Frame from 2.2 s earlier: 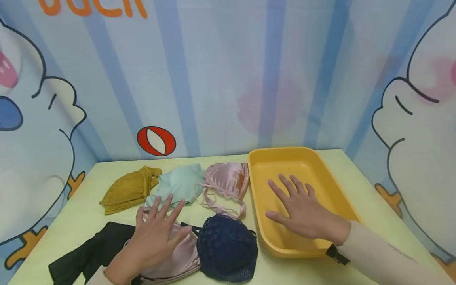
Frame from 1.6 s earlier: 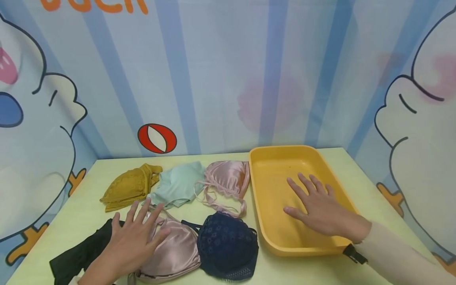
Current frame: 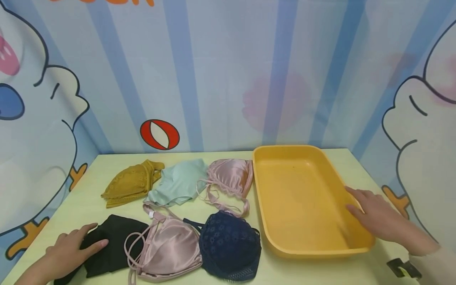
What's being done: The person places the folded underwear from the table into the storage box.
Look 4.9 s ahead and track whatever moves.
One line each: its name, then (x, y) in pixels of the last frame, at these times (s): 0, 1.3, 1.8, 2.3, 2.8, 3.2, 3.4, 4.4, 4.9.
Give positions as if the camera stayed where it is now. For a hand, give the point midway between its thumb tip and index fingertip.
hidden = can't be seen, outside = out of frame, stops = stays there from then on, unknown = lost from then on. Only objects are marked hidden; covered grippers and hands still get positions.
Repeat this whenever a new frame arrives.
black folded bra: (107, 246) (108, 234) (94, 210) (128, 195) (173, 185) (226, 186) (246, 189) (296, 206) (301, 227)
left hand: (111, 228) (108, 214) (85, 198) (118, 187) (161, 179) (214, 181) (235, 186) (294, 196) (290, 214)
right hand: (334, 193) (344, 200) stops

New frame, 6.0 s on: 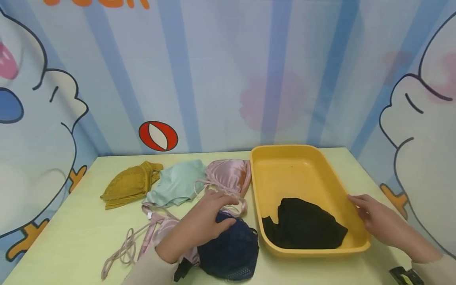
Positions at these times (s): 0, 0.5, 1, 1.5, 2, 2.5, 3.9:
pink satin bra: (165, 237) (165, 237) (165, 237) (168, 248) (169, 246) (164, 232) (205, 149)
left hand: (236, 207) (179, 210) (167, 227) (175, 229) (175, 229) (167, 223) (186, 160)

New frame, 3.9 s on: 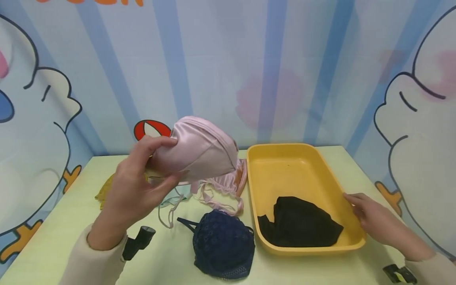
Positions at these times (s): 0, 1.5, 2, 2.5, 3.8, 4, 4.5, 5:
pink satin bra: (198, 149) (334, 203) (305, 221) (303, 218) (298, 223) stops
left hand: (181, 160) (313, 198) (295, 209) (282, 200) (218, 216) (217, 219) (216, 221) (218, 223)

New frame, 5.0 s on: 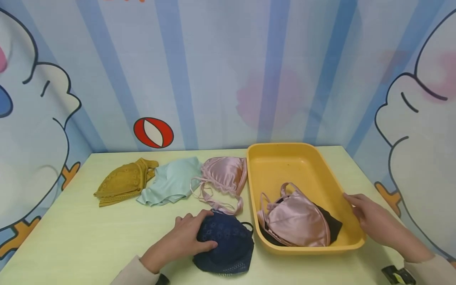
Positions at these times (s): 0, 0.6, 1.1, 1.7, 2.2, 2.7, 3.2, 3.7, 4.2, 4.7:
navy lace bra: (224, 241) (219, 229) (210, 216) (208, 199) (223, 189) (253, 188) (301, 199) (304, 215) (305, 218) (305, 221)
left hand: (217, 221) (214, 216) (207, 206) (202, 195) (213, 188) (240, 187) (284, 197) (297, 203) (294, 198) (290, 199)

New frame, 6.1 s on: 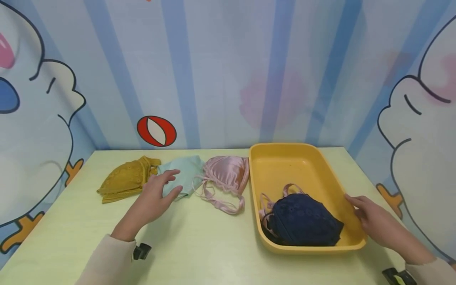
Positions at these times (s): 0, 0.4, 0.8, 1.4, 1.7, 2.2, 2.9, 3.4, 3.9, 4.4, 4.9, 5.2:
mustard yellow bra: (128, 179) (128, 179) (128, 179) (128, 179) (132, 177) (133, 175) (130, 172) (121, 162) (144, 142) (194, 131) (252, 134) (280, 137)
left hand: (184, 178) (162, 175) (128, 166) (113, 174) (116, 174) (120, 172) (122, 166) (117, 153) (133, 137) (178, 127) (240, 127) (271, 131)

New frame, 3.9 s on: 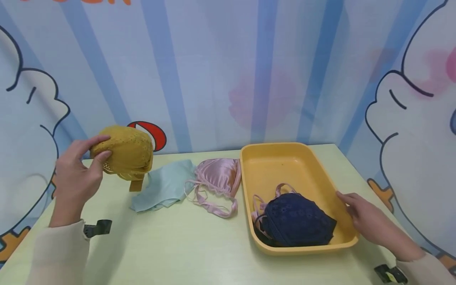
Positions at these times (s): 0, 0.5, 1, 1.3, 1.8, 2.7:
mustard yellow bra: (124, 151) (173, 139) (236, 138) (267, 139) (273, 166) hidden
left hand: (119, 144) (164, 133) (228, 130) (259, 132) (273, 154) unknown

